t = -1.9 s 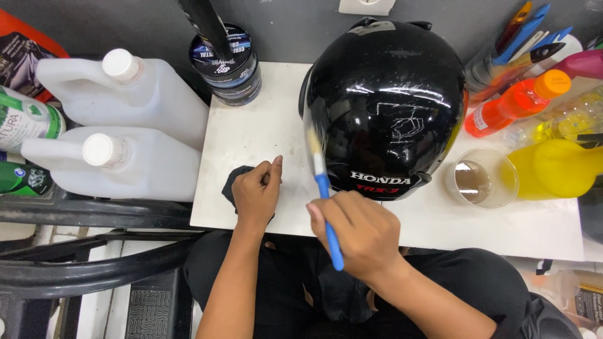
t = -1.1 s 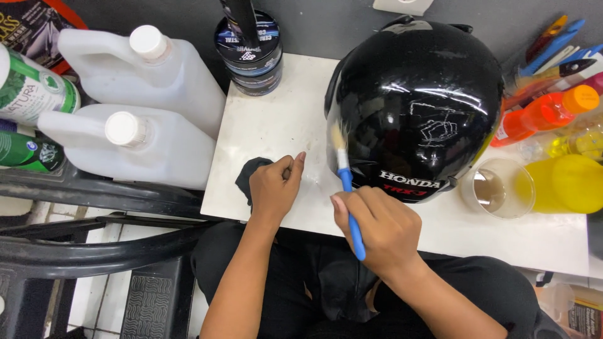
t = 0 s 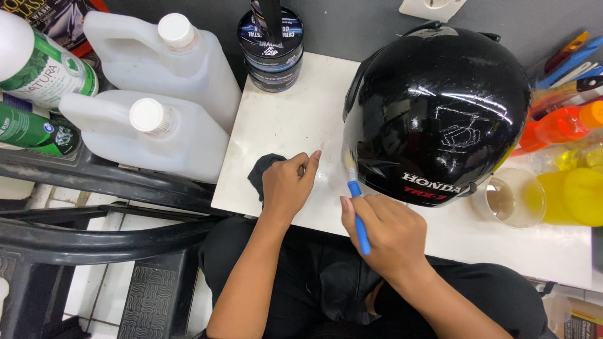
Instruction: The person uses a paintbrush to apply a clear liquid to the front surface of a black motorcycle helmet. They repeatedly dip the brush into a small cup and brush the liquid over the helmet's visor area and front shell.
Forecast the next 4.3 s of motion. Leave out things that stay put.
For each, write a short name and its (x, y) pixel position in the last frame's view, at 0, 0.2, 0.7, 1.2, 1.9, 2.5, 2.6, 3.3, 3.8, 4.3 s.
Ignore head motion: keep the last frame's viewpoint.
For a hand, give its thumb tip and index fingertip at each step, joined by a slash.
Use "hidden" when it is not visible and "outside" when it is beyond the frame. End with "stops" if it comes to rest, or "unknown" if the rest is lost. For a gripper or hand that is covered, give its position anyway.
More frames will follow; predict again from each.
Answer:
blue-handled paintbrush: (356, 196) (360, 189) (369, 198) (403, 202) (367, 196) (375, 198) (375, 198) (468, 225) (481, 239) (479, 244)
left hand: (316, 155)/(309, 181) (316, 155)/(310, 181) (317, 152)/(310, 179) (310, 150)/(304, 176) (308, 154)/(303, 179) (309, 151)/(305, 177) (309, 151)/(305, 176) (305, 148)/(301, 174) stops
right hand: (349, 205)/(353, 212) (348, 201)/(351, 207) (363, 204)/(365, 217) (401, 200)/(396, 216) (358, 200)/(363, 208) (369, 198)/(369, 213) (367, 196)/(368, 213) (489, 218)/(465, 252) (509, 235)/(466, 265) (502, 244)/(469, 270)

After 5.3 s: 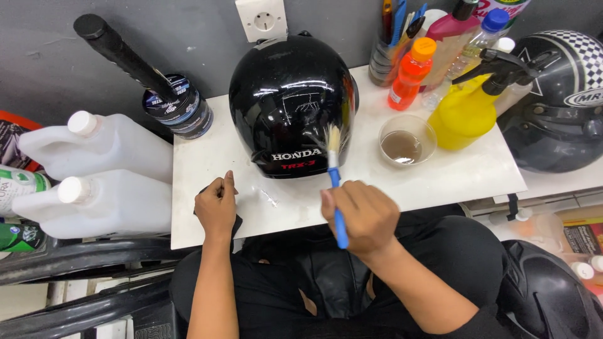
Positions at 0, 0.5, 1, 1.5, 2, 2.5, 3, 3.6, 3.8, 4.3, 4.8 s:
blue-handled paintbrush: (336, 185) (350, 161) (349, 174) (351, 184) (337, 199) (285, 217) (249, 196) (245, 175) (275, 166) (333, 168) (345, 160)
left hand: (227, 174)/(236, 197) (227, 175)/(235, 198) (231, 175)/(237, 199) (229, 176)/(237, 200) (226, 177)/(229, 204) (210, 185)/(215, 211) (204, 185)/(216, 210) (207, 185)/(219, 208) (210, 183)/(221, 208) (220, 180)/(230, 203) (226, 180)/(236, 204)
right hand: (323, 194)/(335, 204) (337, 161)/(349, 178) (336, 174)/(340, 188) (341, 182)/(343, 198) (333, 196)/(337, 217) (280, 212)/(292, 235) (238, 191)/(250, 209) (237, 181)/(246, 196) (277, 174)/(281, 196) (331, 182)/(329, 200) (337, 169)/(339, 189)

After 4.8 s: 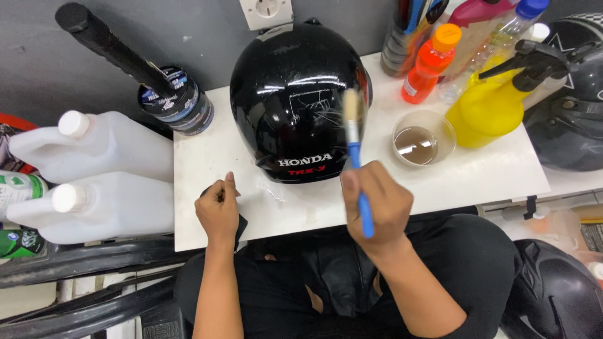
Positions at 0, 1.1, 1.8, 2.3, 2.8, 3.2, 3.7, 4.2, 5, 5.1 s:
blue-handled paintbrush: (355, 160) (328, 198) (341, 191) (350, 174) (352, 171) (349, 184) (346, 184) (343, 176) (325, 175) (349, 165)
glossy black Honda helmet: (301, 102) (297, 108) (308, 134) (309, 149) (304, 152) (301, 155) (303, 152) (308, 137) (319, 124) (321, 125)
left hand: (229, 176)/(239, 199) (282, 187)/(290, 170) (289, 215)/(298, 213) (293, 231)/(298, 238) (294, 240)/(294, 248) (272, 241)/(289, 220) (294, 238)/(305, 247) (296, 223)/(294, 221) (304, 217)/(298, 217) (303, 217)/(298, 217)
right hand: (347, 171)/(348, 190) (329, 217)/(323, 228) (357, 202)/(340, 222) (376, 179)/(363, 209) (376, 177)/(365, 202) (373, 191)/(366, 218) (368, 192)/(364, 219) (362, 183)/(355, 209) (327, 192)/(323, 199) (354, 179)/(342, 186)

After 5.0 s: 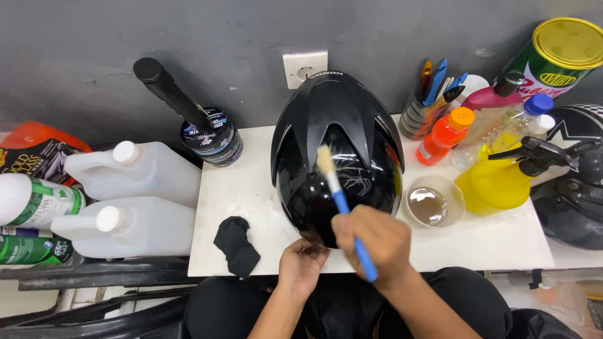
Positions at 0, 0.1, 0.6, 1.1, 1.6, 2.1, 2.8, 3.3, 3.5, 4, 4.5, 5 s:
blue-handled paintbrush: (343, 209) (365, 203) (352, 208) (339, 203) (304, 204) (285, 179) (282, 220) (307, 224) (342, 221) (365, 249) (353, 235) (382, 236)
left hand: (312, 244)/(306, 244) (312, 245)/(307, 244) (257, 227)/(262, 211) (246, 172)/(248, 165) (243, 179)/(245, 173) (244, 184)/(246, 183) stops
right hand: (344, 224)/(338, 230) (369, 216)/(357, 220) (353, 226)/(345, 228) (338, 212)/(346, 234) (302, 210)/(309, 226) (274, 188)/(287, 200) (273, 221)/(285, 236) (306, 235)/(314, 251) (347, 231)/(341, 245) (372, 275)/(359, 270) (350, 248)/(352, 262) (399, 254)/(382, 264)

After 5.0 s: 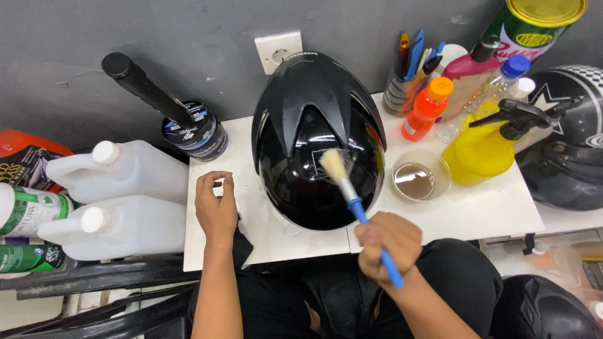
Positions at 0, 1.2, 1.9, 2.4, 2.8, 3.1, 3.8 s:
blue-handled paintbrush: (359, 213) (357, 198) (343, 191) (358, 169) (368, 162) (366, 143) (408, 188)
right hand: (375, 229)/(361, 241) (358, 201)/(355, 222) (334, 191)/(341, 214) (347, 165)/(353, 193) (355, 163)/(362, 181) (356, 143)/(359, 164) (404, 175)/(398, 201)

